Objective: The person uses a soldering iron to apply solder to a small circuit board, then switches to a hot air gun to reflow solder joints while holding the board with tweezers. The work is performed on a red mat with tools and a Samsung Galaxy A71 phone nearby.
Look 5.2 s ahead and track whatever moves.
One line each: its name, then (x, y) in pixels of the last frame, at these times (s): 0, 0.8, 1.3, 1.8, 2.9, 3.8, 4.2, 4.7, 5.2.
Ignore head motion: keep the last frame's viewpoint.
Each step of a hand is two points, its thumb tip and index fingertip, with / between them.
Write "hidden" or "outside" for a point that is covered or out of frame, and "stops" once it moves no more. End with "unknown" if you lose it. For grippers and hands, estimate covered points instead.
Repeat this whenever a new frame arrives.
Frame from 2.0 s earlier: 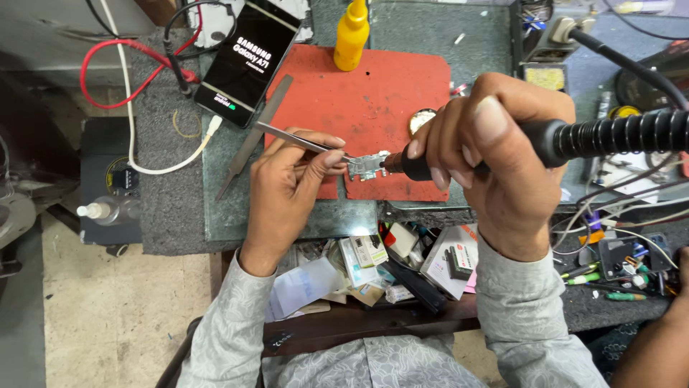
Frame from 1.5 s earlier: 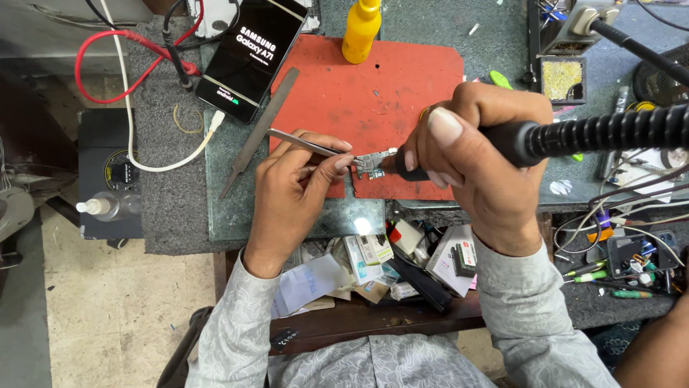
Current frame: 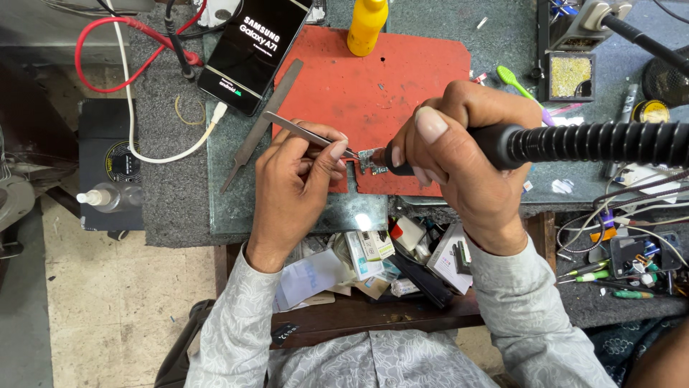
black hot air gun with ribbed hose: (452, 152) (452, 153) (455, 147) (466, 147) (480, 138) (487, 136) (490, 134) (493, 135) (498, 134)
right hand: (432, 118)/(457, 171) (436, 114)/(454, 167) (445, 106)/(463, 161) (452, 101)/(471, 158) (466, 92)/(487, 146) (477, 88)/(497, 144) (481, 87)/(503, 146) (486, 85)/(507, 144) (490, 84)/(510, 145)

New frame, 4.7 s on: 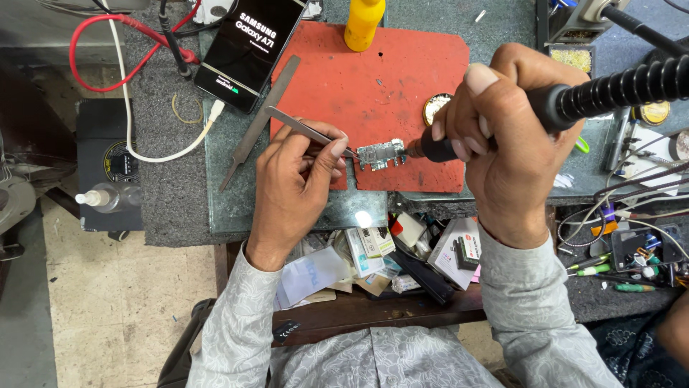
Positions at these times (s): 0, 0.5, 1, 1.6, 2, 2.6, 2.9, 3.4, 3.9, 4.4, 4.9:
black hot air gun with ribbed hose: (493, 127) (499, 126) (494, 125) (491, 121) (489, 122) (488, 122) (495, 126) (488, 128) (489, 124) (476, 127) (477, 127)

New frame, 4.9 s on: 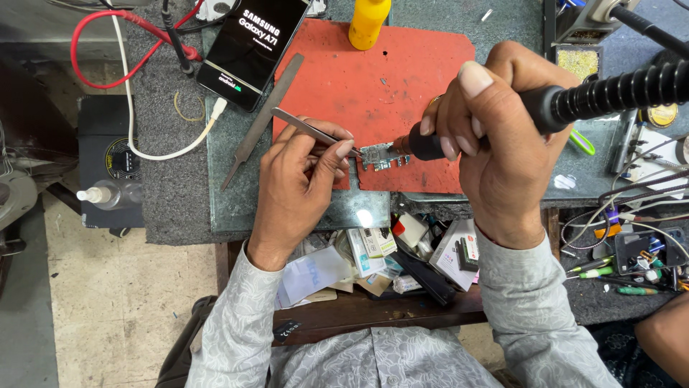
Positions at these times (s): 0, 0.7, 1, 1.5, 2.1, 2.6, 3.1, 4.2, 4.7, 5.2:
black hot air gun with ribbed hose: (481, 127) (483, 130) (478, 124) (474, 125) (470, 124) (467, 124) (465, 128) (464, 126) (472, 128) (471, 131)
right hand: (481, 77)/(500, 135) (479, 78)/(502, 139) (479, 76)/(496, 136) (476, 71)/(491, 132) (472, 71)/(488, 133) (469, 71)/(485, 131) (463, 76)/(482, 135) (463, 75)/(481, 131) (469, 75)/(489, 134) (467, 77)/(486, 137)

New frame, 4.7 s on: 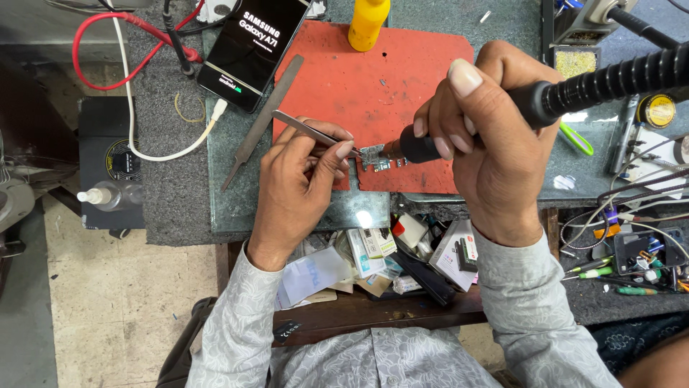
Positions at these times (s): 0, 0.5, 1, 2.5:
left hand: (346, 145)/(346, 142) (347, 145)/(347, 142) (347, 146)/(346, 143) (323, 143)/(312, 139)

